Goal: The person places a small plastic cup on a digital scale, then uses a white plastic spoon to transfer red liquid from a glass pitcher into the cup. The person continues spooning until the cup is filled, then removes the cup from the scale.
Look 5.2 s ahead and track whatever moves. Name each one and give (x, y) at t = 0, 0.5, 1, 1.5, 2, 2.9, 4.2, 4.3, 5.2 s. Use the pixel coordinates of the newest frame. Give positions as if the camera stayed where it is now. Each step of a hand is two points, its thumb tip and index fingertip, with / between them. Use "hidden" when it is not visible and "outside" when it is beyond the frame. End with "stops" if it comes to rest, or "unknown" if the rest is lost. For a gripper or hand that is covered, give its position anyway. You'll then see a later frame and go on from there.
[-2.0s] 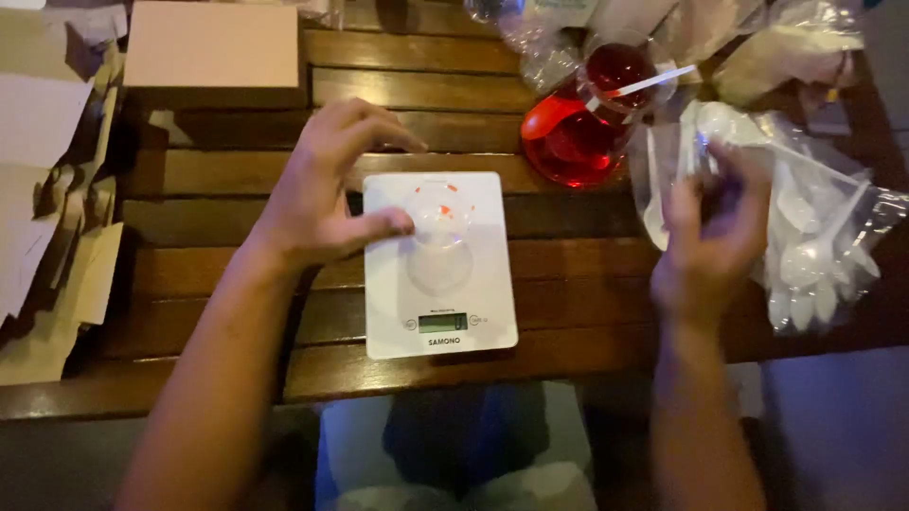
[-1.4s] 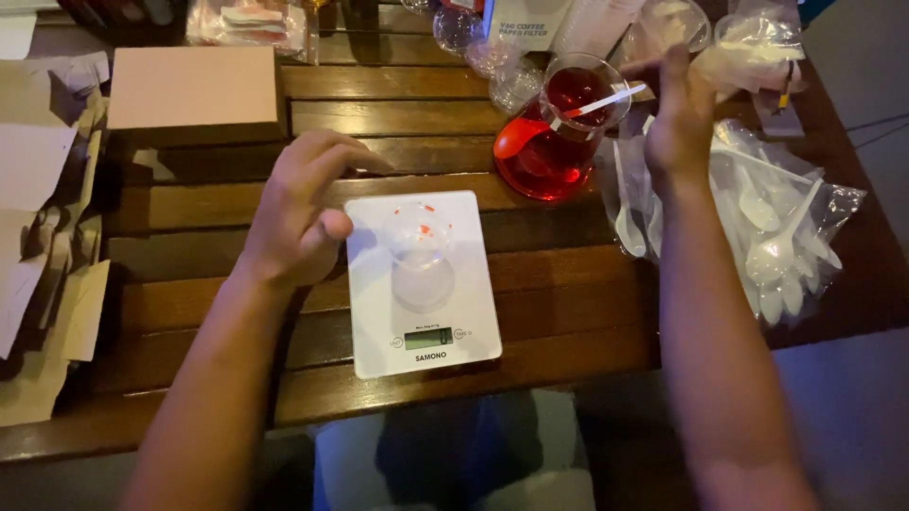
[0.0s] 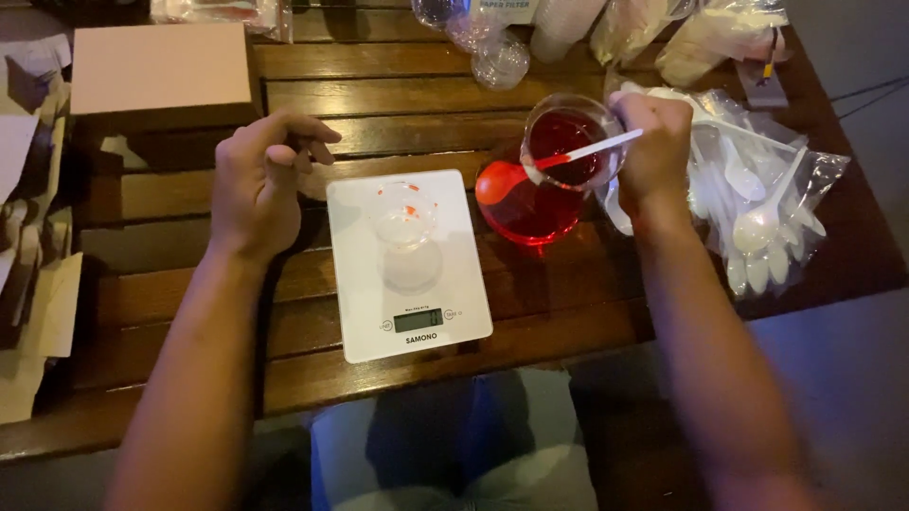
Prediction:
small clear plastic cup: (402, 217) (402, 217) (402, 217) (400, 217) (400, 218) (387, 195) (400, 119) (400, 122) (397, 131)
glass pitcher of red liquid: (547, 176) (541, 193) stops
white plastic spoon: (554, 160) (548, 182) (545, 176) (548, 175) (547, 174) (564, 158) (550, 178) (565, 174) (538, 166)
left hand: (279, 154)/(334, 145) (279, 158)/(336, 142) (384, 258)/(367, 135) (422, 290)/(414, 173) (425, 264)/(414, 169) (407, 233)/(383, 121) (425, 167)/(387, 32) (425, 164)/(394, 38) (425, 172)/(394, 49)
right hand: (611, 101)/(621, 134) (607, 116)/(614, 156) (602, 114)/(607, 155) (627, 137)/(634, 126) (581, 158)/(595, 135) (571, 131)/(571, 110) (568, 172)/(558, 156) (577, 163)/(564, 147) (563, 165)/(550, 151)

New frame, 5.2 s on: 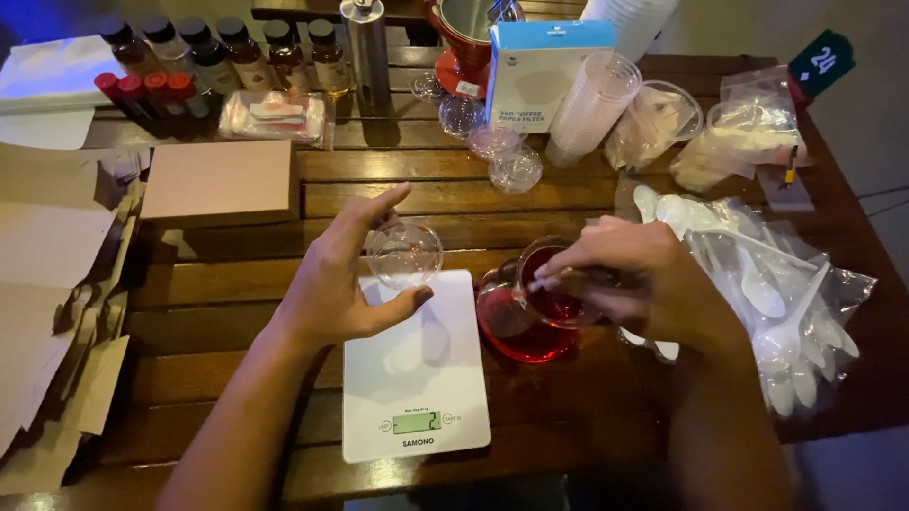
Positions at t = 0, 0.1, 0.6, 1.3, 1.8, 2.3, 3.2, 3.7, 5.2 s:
white plastic spoon: (537, 285) (552, 302) (541, 301) (573, 264) (571, 268) (576, 279) (567, 303) (565, 301) (556, 309)
left hand: (427, 289)/(404, 190) (425, 288)/(402, 191) (422, 287)/(402, 188) (423, 290)/(401, 188) (424, 285)/(399, 186) (424, 286)/(402, 187) (424, 285)/(414, 199) (424, 285)/(414, 198) (426, 287)/(418, 204)
right hand: (556, 295)/(543, 283) (562, 298)/(551, 286) (541, 307)/(540, 293) (569, 266)/(571, 259) (567, 271)/(563, 264) (568, 284)/(566, 274) (566, 307)/(556, 290) (564, 301)/(553, 291) (561, 314)/(541, 291)

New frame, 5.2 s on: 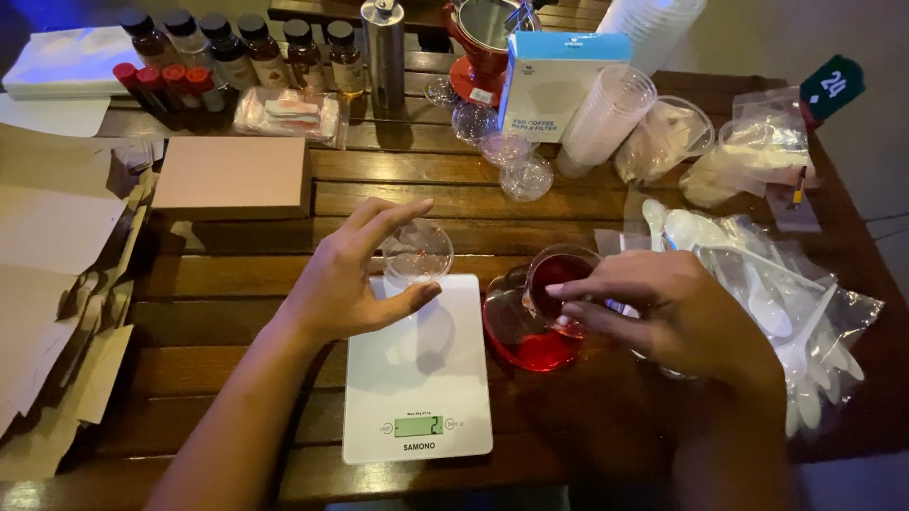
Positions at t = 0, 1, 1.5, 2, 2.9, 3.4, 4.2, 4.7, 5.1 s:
white plastic spoon: (564, 317) (556, 311) (548, 311) (545, 286) (579, 267) (576, 266) (568, 312) (565, 315) (549, 303)
right hand: (570, 321)/(551, 298) (571, 314)/(553, 300) (563, 317)/(541, 298) (559, 303)/(540, 278) (577, 282)/(577, 266) (582, 282)/(577, 264) (571, 308)/(565, 307) (575, 318)/(562, 311) (568, 312)/(548, 300)

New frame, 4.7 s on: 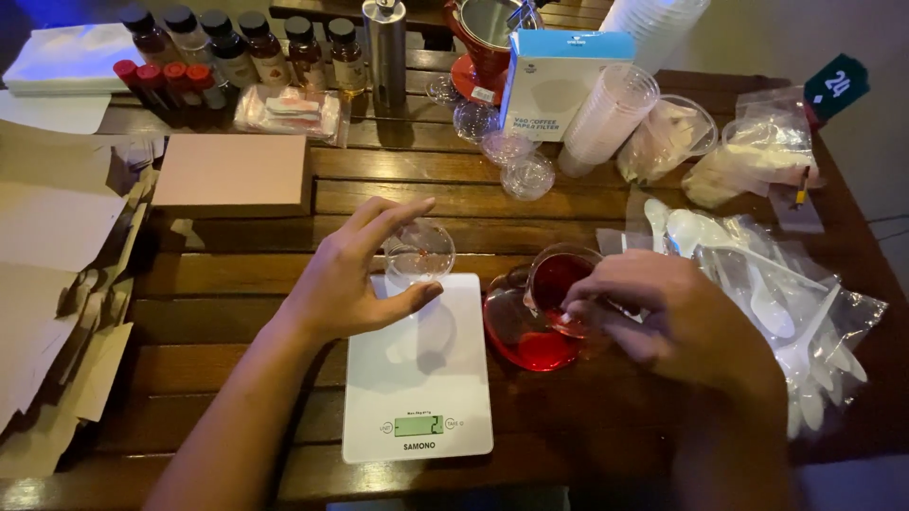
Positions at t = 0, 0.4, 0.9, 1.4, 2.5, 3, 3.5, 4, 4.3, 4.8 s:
white plastic spoon: (567, 315) (550, 303) (549, 281) (559, 275) (546, 292) (548, 288) (546, 284) (550, 287) (582, 285) (585, 289)
right hand: (576, 318)/(563, 311) (569, 312)/(550, 299) (570, 293)/(555, 278) (580, 296)/(566, 275) (568, 309)/(553, 294) (565, 304)/(554, 293) (561, 296)/(551, 282) (570, 302)/(558, 284) (584, 279)/(585, 274) (585, 280)/(589, 277)

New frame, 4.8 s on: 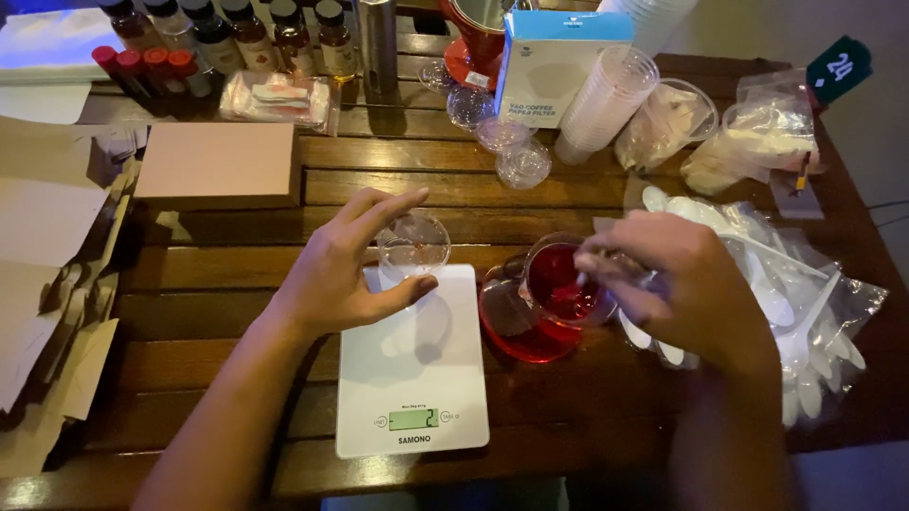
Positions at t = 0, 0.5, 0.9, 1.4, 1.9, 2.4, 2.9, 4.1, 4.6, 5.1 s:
small clear plastic cup: (413, 246) (413, 247) (413, 246) (413, 246) (415, 249) (424, 255) (421, 255) (461, 283) (472, 288) (475, 292)
white plastic spoon: (581, 280) (575, 292) (547, 286) (555, 274) (593, 256) (606, 239) (569, 264) (600, 234) (601, 225) (601, 222)
left hand: (431, 282)/(426, 193) (431, 283)/(426, 193) (429, 283)/(427, 193) (431, 283)/(428, 194) (431, 284)/(427, 195) (437, 293)/(436, 195) (436, 290)/(434, 194) (467, 329)/(467, 218) (473, 336)/(470, 220) (472, 338)/(475, 223)
right hand: (581, 270)/(586, 267) (577, 290)/(569, 277) (573, 304)/(553, 281) (567, 281)/(561, 272) (624, 204)/(615, 206) (677, 170)/(660, 174) (592, 245)/(587, 244) (655, 166)/(640, 178) (667, 161)/(649, 169) (675, 163)/(656, 169)

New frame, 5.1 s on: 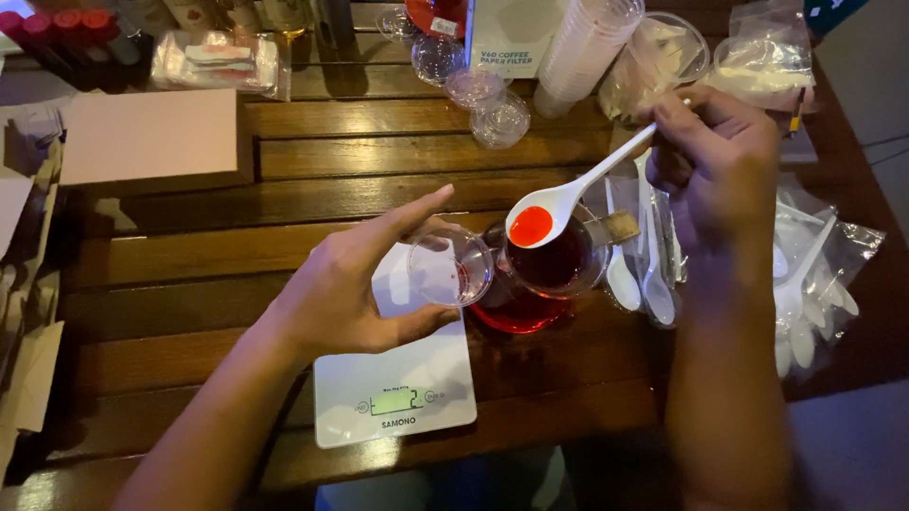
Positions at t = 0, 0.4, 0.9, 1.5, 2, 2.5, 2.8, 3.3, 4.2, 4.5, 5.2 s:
white plastic spoon: (587, 179) (573, 186) (552, 195) (548, 194) (546, 196) (541, 205) (538, 212) (538, 217) (575, 204) (576, 204) (578, 195)
left hand: (451, 316)/(444, 190) (456, 321)/(452, 197) (456, 324)/(451, 194) (456, 328)/(445, 191) (454, 325)/(446, 188) (455, 319)/(445, 189) (453, 316)/(444, 187) (454, 314)/(441, 182) (450, 313)/(423, 163) stops
right hand: (666, 107)/(645, 116) (650, 109)/(629, 119) (622, 122)/(609, 131) (620, 125)/(610, 131) (622, 128)/(610, 141) (620, 145)/(608, 150) (621, 160)/(609, 161) (619, 174)/(606, 172) (616, 135)/(607, 147) (618, 127)/(603, 146) (638, 112)/(632, 128)

